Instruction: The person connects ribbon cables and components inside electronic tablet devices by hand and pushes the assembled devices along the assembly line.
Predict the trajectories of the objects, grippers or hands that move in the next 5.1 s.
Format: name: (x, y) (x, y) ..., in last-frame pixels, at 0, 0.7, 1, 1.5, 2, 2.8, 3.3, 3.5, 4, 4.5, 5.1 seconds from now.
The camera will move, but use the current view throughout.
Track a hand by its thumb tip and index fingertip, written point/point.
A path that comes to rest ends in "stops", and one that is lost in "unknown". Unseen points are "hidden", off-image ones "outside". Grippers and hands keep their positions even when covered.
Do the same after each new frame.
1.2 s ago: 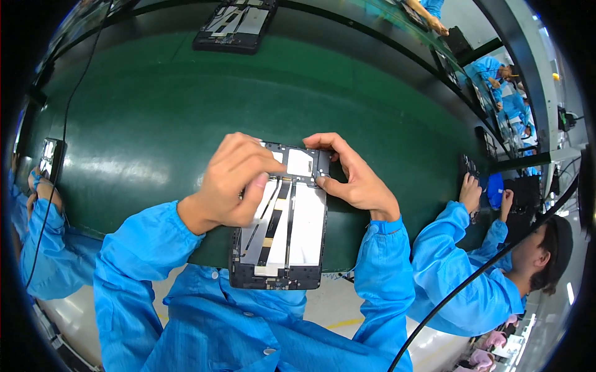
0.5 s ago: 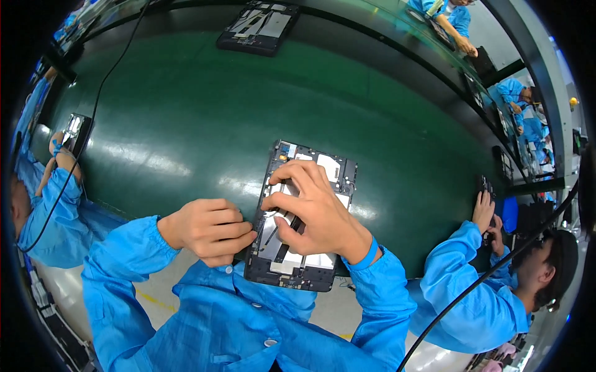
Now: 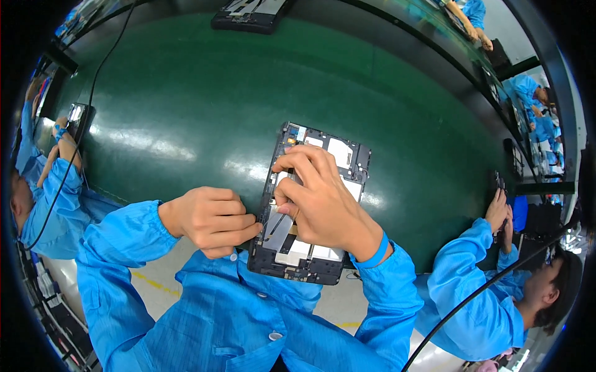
left hand: (235, 239)/(254, 224) (246, 234)/(257, 224) (247, 217)/(260, 206) (250, 208)/(263, 201) (251, 211)/(265, 202) (255, 202)/(271, 194) (256, 195)/(272, 185) (260, 187)/(273, 180) (256, 169)/(278, 159) (254, 171)/(279, 160) (262, 178)/(287, 164)
right hand: (285, 208)/(286, 202) (277, 201)/(281, 191) (282, 193)/(285, 187) (280, 196)/(283, 188) (281, 196)/(284, 190) (289, 179)/(297, 176) (286, 175)/(298, 174) (285, 167)/(299, 165) (289, 154)/(302, 154) (294, 153)/(309, 160) (303, 143)/(316, 125)

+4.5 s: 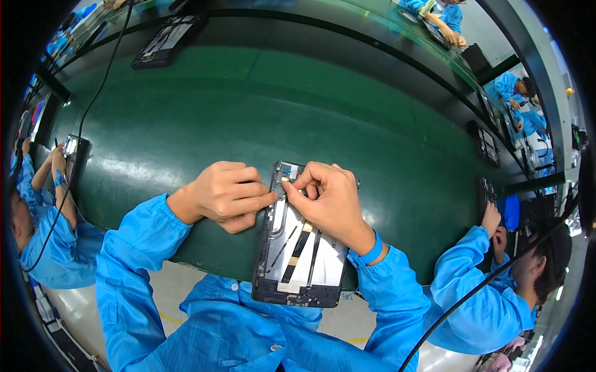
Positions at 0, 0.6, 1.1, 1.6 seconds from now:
open black tablet with exposed ribbon cables: (304, 236) (301, 239) (311, 234) (337, 117)
left hand: (249, 207)/(273, 196) (258, 213)/(280, 199) (277, 324)/(302, 319) (326, 187)/(348, 180)
right hand: (286, 188)/(302, 193) (295, 178)/(306, 160) (380, 136)/(380, 134) (407, 133)/(405, 126)

